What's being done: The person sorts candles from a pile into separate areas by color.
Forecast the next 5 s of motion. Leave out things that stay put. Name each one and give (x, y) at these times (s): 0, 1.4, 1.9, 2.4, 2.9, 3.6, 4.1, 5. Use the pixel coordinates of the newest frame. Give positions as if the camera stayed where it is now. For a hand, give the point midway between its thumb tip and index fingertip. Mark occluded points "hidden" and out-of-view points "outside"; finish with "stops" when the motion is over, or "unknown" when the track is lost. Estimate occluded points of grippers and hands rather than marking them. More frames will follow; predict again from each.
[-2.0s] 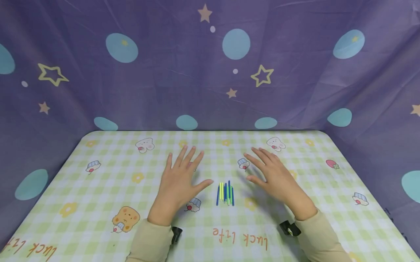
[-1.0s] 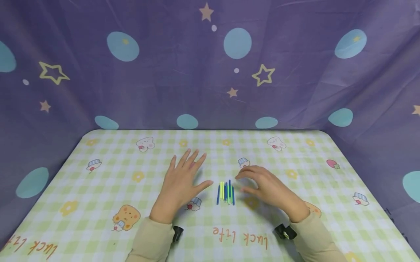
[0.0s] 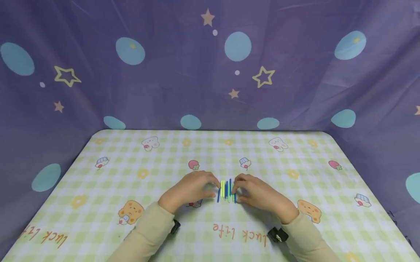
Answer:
blue candle: (219, 194) (217, 192) (215, 193) (208, 184) (198, 172) (187, 162) (184, 161) (179, 164)
blue candle: (235, 194) (243, 196) (242, 196) (241, 191) (239, 184) (224, 170) (207, 163) (186, 165)
left hand: (213, 192) (213, 196) (211, 196) (204, 187) (195, 173) (183, 163) (181, 161) (173, 162)
right hand: (230, 197) (237, 198) (237, 197) (237, 192) (232, 185) (219, 172) (201, 163) (182, 164)

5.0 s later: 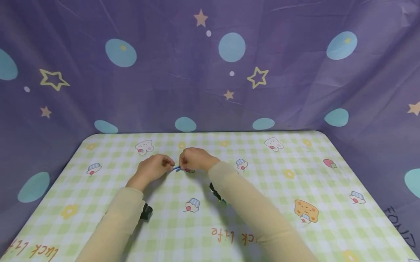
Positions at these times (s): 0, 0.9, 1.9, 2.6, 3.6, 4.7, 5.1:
blue candle: (223, 194) (223, 194) (223, 194) (224, 193) (223, 189) (222, 187) (210, 177)
left hand: (168, 166) (184, 176) (216, 193) (219, 193) (219, 193) (218, 189) (205, 179)
right hand: (178, 168) (186, 163) (220, 183) (223, 191) (226, 190) (230, 188) (230, 189)

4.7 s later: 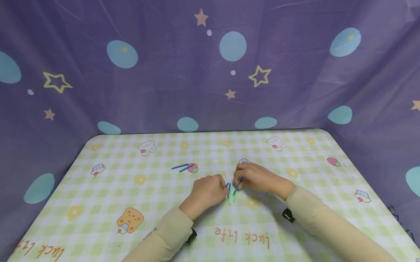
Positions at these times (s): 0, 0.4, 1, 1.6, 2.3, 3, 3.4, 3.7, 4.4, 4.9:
blue candle: (224, 187) (213, 177) (191, 170) (187, 166) stops
blue candle: (238, 186) (237, 186) (232, 182) (209, 173) (189, 169) stops
left hand: (220, 189) (208, 179) (187, 169) (181, 166) (172, 170) (186, 183) (199, 186) (210, 187) (223, 189) (223, 192)
right hand: (233, 188) (232, 188) (225, 185) (206, 175) (185, 171) (186, 170) (201, 170) (214, 175) (231, 185) (234, 191)

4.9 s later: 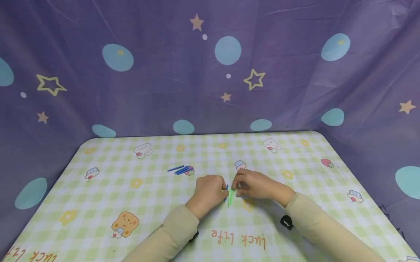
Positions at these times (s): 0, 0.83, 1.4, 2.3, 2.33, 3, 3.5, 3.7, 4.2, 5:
blue candle: (226, 190) (227, 190) (212, 175) (186, 171) stops
green candle: (232, 194) (234, 195) (235, 194) (237, 176) (238, 175) (242, 163) (243, 161) (242, 161) (242, 162) (245, 164)
left hand: (220, 194) (217, 192) (205, 176) (179, 173) (179, 172) (178, 173) (192, 180) (202, 184) (219, 197) (217, 195)
right hand: (230, 193) (232, 192) (233, 193) (237, 174) (237, 173) (240, 162) (242, 162) (242, 162) (242, 162) (243, 166)

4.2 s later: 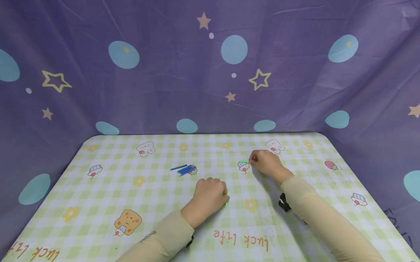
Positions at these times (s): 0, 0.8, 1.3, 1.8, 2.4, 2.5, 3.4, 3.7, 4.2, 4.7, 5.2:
green candle: (226, 198) (231, 193) (240, 178) (250, 174) (249, 168) stops
yellow candle: (219, 194) (219, 194) (219, 194) (219, 194) (219, 194) (219, 194) (219, 194) (219, 194) (219, 193) (215, 190) (202, 186)
left hand: (222, 197) (220, 195) (230, 180) (241, 174) (241, 168) (237, 168) (215, 185) (213, 191) (211, 195) (205, 194) (195, 187)
right hand: (246, 162) (246, 167) (249, 179) (269, 182) (270, 186) (262, 185) (228, 181) (227, 181) stops

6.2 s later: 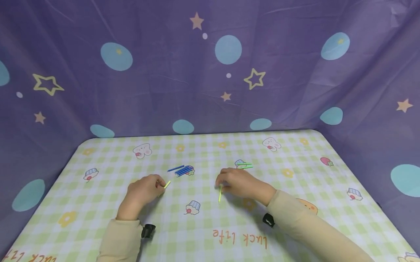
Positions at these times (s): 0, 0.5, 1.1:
yellow candle: (220, 194) (217, 194) (172, 196)
right hand: (214, 189) (213, 193) (170, 193)

